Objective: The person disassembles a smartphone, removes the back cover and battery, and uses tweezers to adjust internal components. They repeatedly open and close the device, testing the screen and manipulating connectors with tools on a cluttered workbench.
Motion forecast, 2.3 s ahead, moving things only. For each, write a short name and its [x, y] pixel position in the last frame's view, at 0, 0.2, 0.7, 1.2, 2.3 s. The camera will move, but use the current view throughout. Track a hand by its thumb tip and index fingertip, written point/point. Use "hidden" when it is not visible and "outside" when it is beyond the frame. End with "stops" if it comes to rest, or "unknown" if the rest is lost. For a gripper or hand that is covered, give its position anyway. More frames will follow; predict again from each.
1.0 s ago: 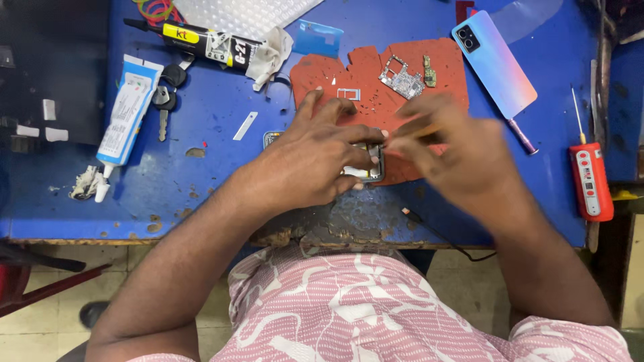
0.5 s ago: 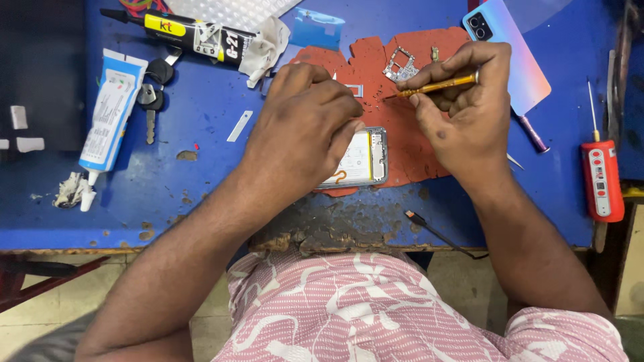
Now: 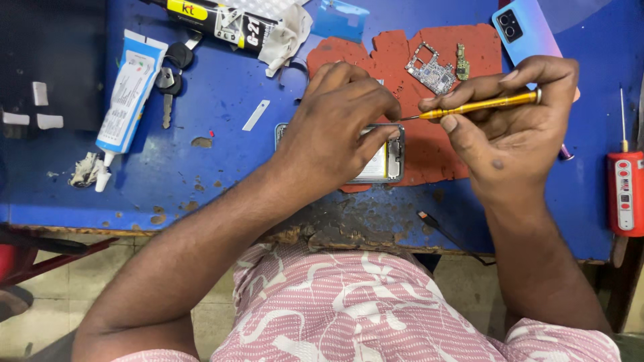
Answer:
gold precision screwdriver: [477, 106] [469, 113] [466, 128] [461, 168] [460, 124]
left hand: [393, 135]/[389, 114] [391, 133]/[384, 118] [394, 143]/[389, 127] [364, 175]/[377, 122] [369, 176]/[378, 125]
right hand: [449, 109]/[509, 92] [441, 118]/[495, 104] [440, 132]/[491, 111] [430, 167]/[456, 173] [444, 139]/[480, 102]

